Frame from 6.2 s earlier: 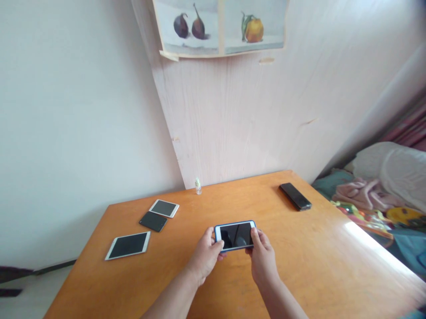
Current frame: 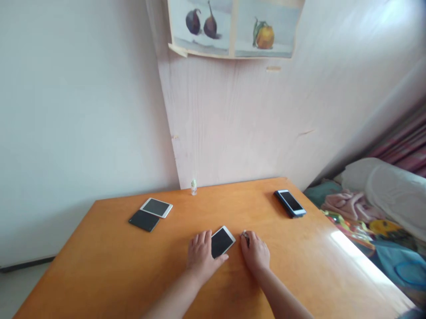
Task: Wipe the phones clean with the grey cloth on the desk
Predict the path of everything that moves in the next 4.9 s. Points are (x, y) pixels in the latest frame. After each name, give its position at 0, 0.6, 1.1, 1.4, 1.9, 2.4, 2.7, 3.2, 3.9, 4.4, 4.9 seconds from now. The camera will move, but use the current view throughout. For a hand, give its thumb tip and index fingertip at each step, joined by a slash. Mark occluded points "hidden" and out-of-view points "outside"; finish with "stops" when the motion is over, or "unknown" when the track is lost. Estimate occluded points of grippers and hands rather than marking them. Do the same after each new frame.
small grey cloth: (245, 236) (232, 238) (223, 238) (212, 255) (213, 246) (216, 231) (209, 246) (212, 244) (217, 246) (211, 257) (212, 247)
left hand: (224, 257)/(212, 233) (209, 267)/(204, 245) (208, 267)/(205, 248) (207, 266)/(205, 247) stops
right hand: (244, 237)/(244, 238) (231, 239)/(230, 237) (221, 259)/(219, 244) (209, 276)/(204, 257) (209, 264)/(205, 249) (212, 246)/(209, 235) (203, 264)/(198, 248) (206, 260)/(200, 246) (217, 266)/(214, 251) (208, 275)/(203, 261) (206, 261)/(202, 246)

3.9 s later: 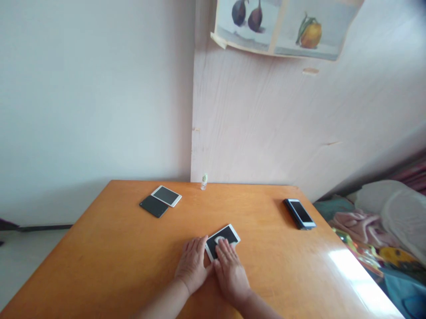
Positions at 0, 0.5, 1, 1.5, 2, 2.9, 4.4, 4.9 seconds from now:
small grey cloth: (222, 242) (215, 251) (217, 242) (228, 237) (227, 229) (221, 231) (220, 249) (229, 237)
right hand: (219, 261)/(217, 246) (211, 268)/(207, 254) (209, 255)/(207, 240) (233, 243)/(225, 238) (227, 239)/(221, 235) (217, 248)/(215, 234) (221, 267)/(218, 249) (226, 255)/(224, 241)

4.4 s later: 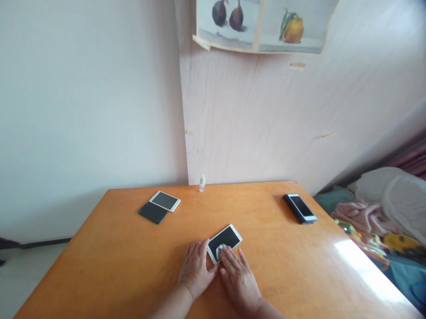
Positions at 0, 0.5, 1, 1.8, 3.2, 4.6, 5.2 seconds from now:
small grey cloth: (222, 251) (231, 237) (226, 225) (222, 235) (228, 236) (209, 236) (212, 244)
right hand: (224, 268)/(220, 251) (228, 256)/(225, 242) (222, 240)/(220, 229) (222, 252)/(217, 239) (224, 253)/(220, 243) (212, 251)/(207, 239) (215, 260)/(210, 247)

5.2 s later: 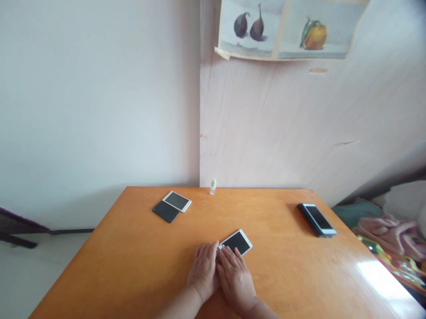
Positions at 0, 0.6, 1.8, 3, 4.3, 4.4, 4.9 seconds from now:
small grey cloth: (222, 248) (230, 258) (221, 252) (240, 237) (232, 252) (245, 243) (245, 243)
left hand: (218, 266)/(219, 244) (220, 269)/(219, 245) (223, 269)/(220, 246) (227, 271)/(219, 243) (222, 265)/(220, 246) (222, 265)/(221, 246) (221, 269)/(219, 249)
right hand: (224, 265)/(220, 251) (231, 271)/(225, 258) (230, 249)/(225, 249) (240, 242)/(237, 245) (237, 264)/(230, 253) (247, 255)/(239, 244) (247, 255)/(239, 246)

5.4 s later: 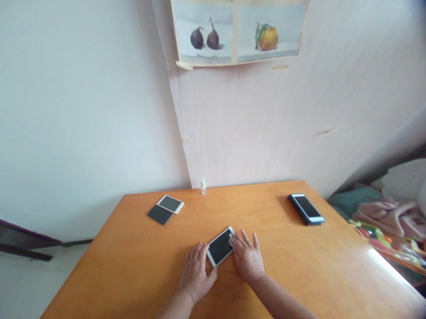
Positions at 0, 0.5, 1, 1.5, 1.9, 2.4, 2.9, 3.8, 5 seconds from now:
small grey cloth: (232, 240) (226, 240) (223, 246) (215, 259) (224, 244) (218, 247) (216, 240) (225, 248) (230, 246)
right hand: (234, 250)/(227, 243) (230, 247)/(227, 249) (226, 249)/(225, 250) (221, 254)/(220, 257) (226, 244)/(226, 246) (220, 246)/(220, 247) (218, 239)/(219, 241) (228, 245)/(228, 248) (230, 247)/(231, 250)

